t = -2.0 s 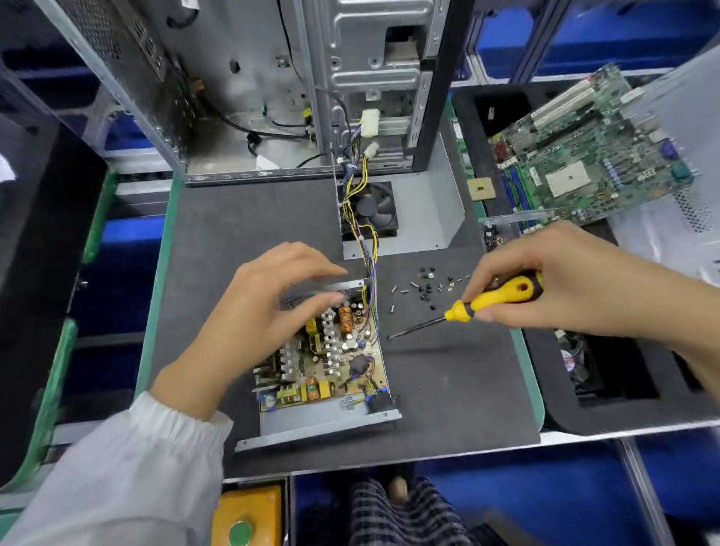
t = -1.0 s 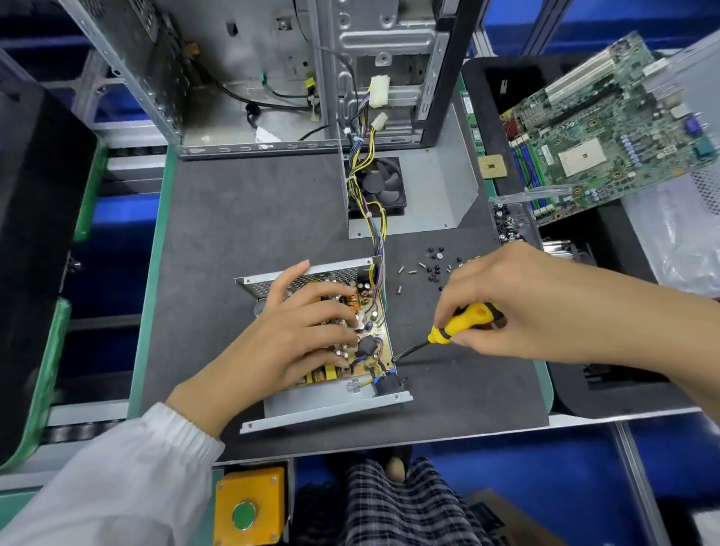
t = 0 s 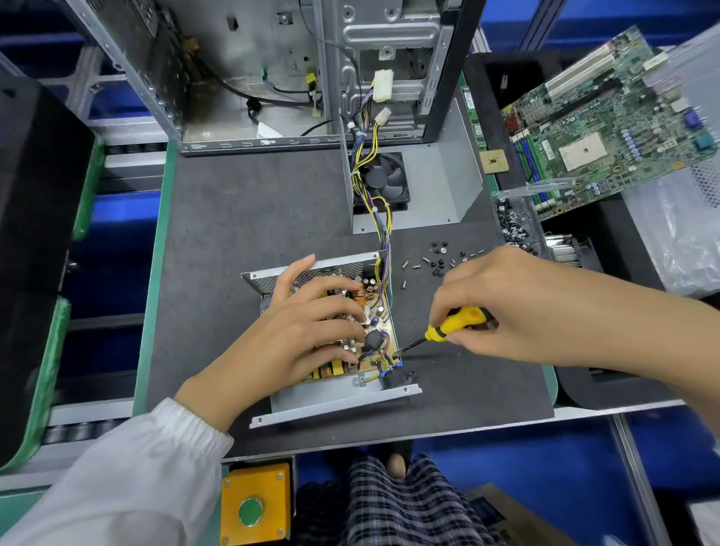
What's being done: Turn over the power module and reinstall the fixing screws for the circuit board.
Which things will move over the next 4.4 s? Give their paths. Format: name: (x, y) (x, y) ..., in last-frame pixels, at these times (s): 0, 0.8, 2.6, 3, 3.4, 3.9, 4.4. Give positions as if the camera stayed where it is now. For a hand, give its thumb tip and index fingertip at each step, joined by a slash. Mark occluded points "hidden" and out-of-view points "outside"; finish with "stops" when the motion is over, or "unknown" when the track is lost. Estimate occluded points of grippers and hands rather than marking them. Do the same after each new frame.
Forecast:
yellow and black screwdriver: (446, 328) (451, 333) hidden hidden (404, 331) hidden hidden

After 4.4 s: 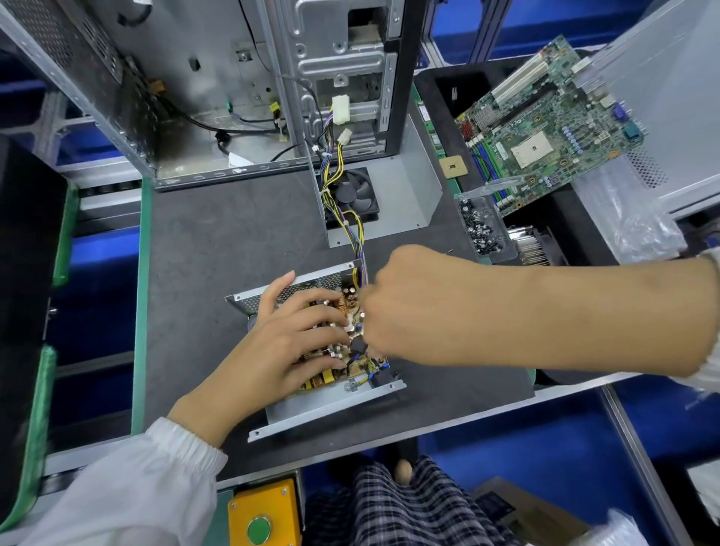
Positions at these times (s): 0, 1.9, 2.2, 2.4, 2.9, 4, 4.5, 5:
yellow and black screwdriver: hidden hidden hidden (447, 350) (476, 339) (505, 211) (524, 244) (525, 218)
open power supply module with circuit board and cables: (321, 353) (371, 345) stops
left hand: (348, 355)/(346, 347) (360, 270)/(384, 259) (408, 269)/(409, 255) (402, 265)/(409, 257) (404, 266)/(407, 254) (405, 248)/(409, 249) (407, 263)/(408, 260) (395, 212)/(396, 209)

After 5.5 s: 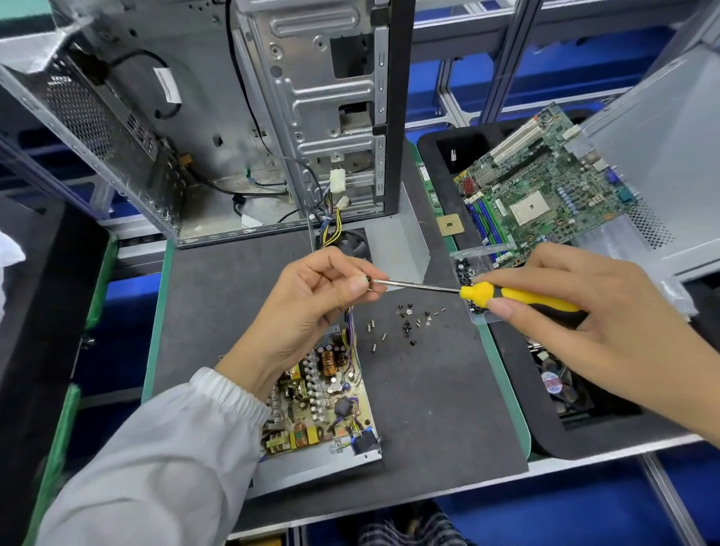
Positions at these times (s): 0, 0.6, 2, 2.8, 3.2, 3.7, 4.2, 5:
yellow and black screwdriver: (481, 294) (480, 292) (503, 309) (485, 326) (464, 338) (412, 329) (406, 323) (384, 324)
small black screw: (369, 281) (364, 282) (400, 306) (399, 324) (386, 343) (357, 345) (359, 337) (347, 343)
left hand: (371, 282)/(366, 280) (364, 281)/(360, 277) (384, 334)/(339, 344) (368, 346)/(366, 337) (347, 324)/(340, 333) (339, 333)/(339, 305) (340, 346)/(316, 344) (341, 345)/(323, 340)
right hand: (499, 302)/(473, 288) (494, 298)/(468, 286) (516, 322)/(507, 312) (494, 339)/(485, 329) (468, 349)/(464, 341) (404, 333)/(410, 324) (395, 321)/(405, 313) (374, 322)/(390, 314)

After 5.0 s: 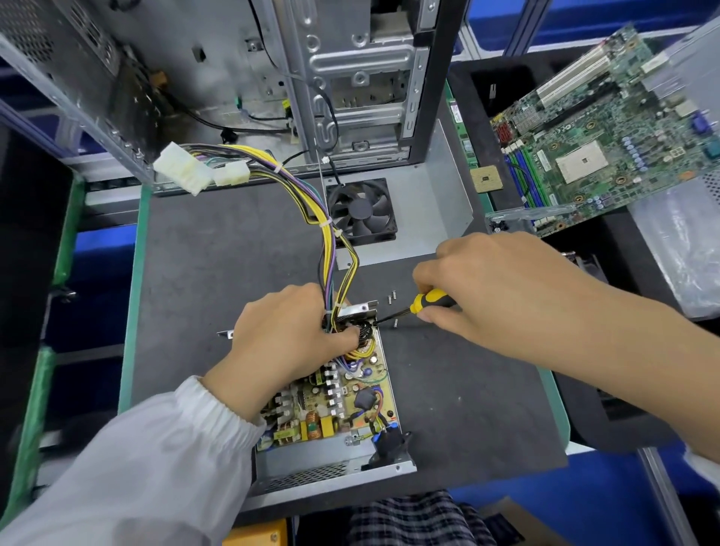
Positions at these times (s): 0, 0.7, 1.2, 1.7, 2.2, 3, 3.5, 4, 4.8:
yellow and black screwdriver: (422, 302) (413, 301) (394, 300) (395, 301) (384, 305) (386, 304) (394, 297) (390, 305) (386, 305)
left hand: (360, 321)/(336, 313) (361, 321)/(337, 313) (361, 321)/(333, 317) (364, 322)/(332, 313) (363, 322)/(317, 315) (360, 320)/(321, 305) (360, 321)/(327, 301) (360, 320)/(319, 312) (360, 319)/(316, 313)
right hand: (410, 300)/(429, 289) (403, 298)/(430, 290) (402, 277)/(420, 285) (383, 300)/(384, 255) (420, 267)/(386, 258) (409, 260)/(372, 253) (416, 246)/(427, 256) (379, 273)/(405, 263) (373, 272)/(412, 267)

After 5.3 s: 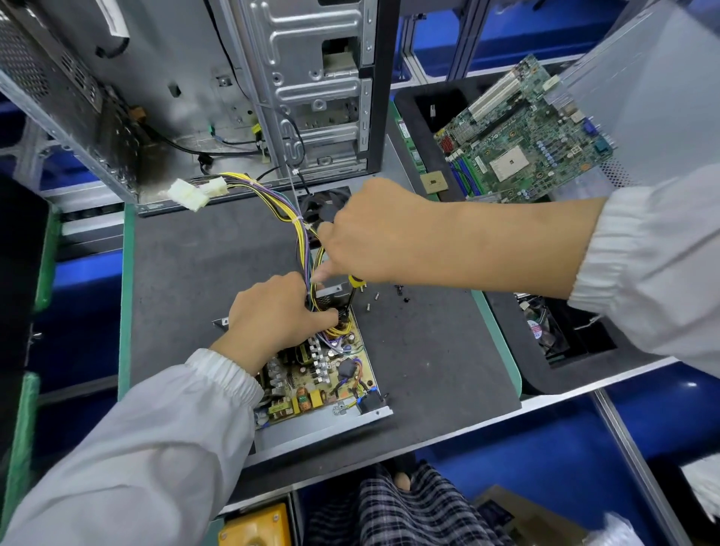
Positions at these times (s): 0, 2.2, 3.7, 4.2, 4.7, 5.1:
yellow and black screwdriver: (356, 281) (360, 275) hidden (376, 273) (399, 288) (404, 238)
left hand: (337, 305)/(305, 290) (322, 297)/(315, 295) (314, 302)/(311, 295) (328, 295)/(308, 296) (304, 255)/(313, 261) (246, 296)/(249, 304)
right hand: (322, 260)/(350, 238) (335, 300)/(358, 255) unknown

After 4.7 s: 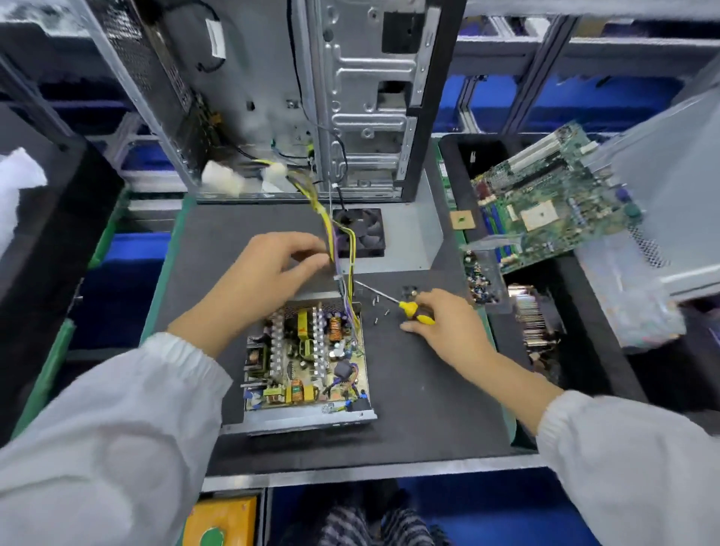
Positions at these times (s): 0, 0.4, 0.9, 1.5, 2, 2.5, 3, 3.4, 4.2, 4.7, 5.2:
yellow and black screwdriver: (409, 308) (419, 255) (233, 264) (242, 268) (237, 270) (243, 280) (239, 284) (246, 284) (231, 290) (229, 301) (231, 304)
small black screw: hidden hidden hidden (156, 271) (143, 267) (166, 275) (168, 282) (177, 294) (202, 323) (211, 325) (210, 326)
left hand: (328, 255)/(334, 262) (270, 277)/(270, 285) (216, 290)/(228, 293) (157, 275)/(169, 268) (143, 269)/(153, 264) (155, 278)/(171, 273) (159, 286)/(181, 278) (181, 299)/(204, 286) (230, 327)/(235, 316) (242, 338)/(252, 311) (246, 334)/(248, 321)
right hand: (400, 322)/(415, 316) (392, 272)/(401, 277) (207, 288)/(229, 283) (215, 272)/(239, 271) (210, 272)/(238, 274) (217, 279)/(247, 287) (236, 290)/(240, 292) (240, 286)/(243, 289) (256, 284)/(241, 274) (260, 282)/(227, 282) (254, 289)/(231, 287)

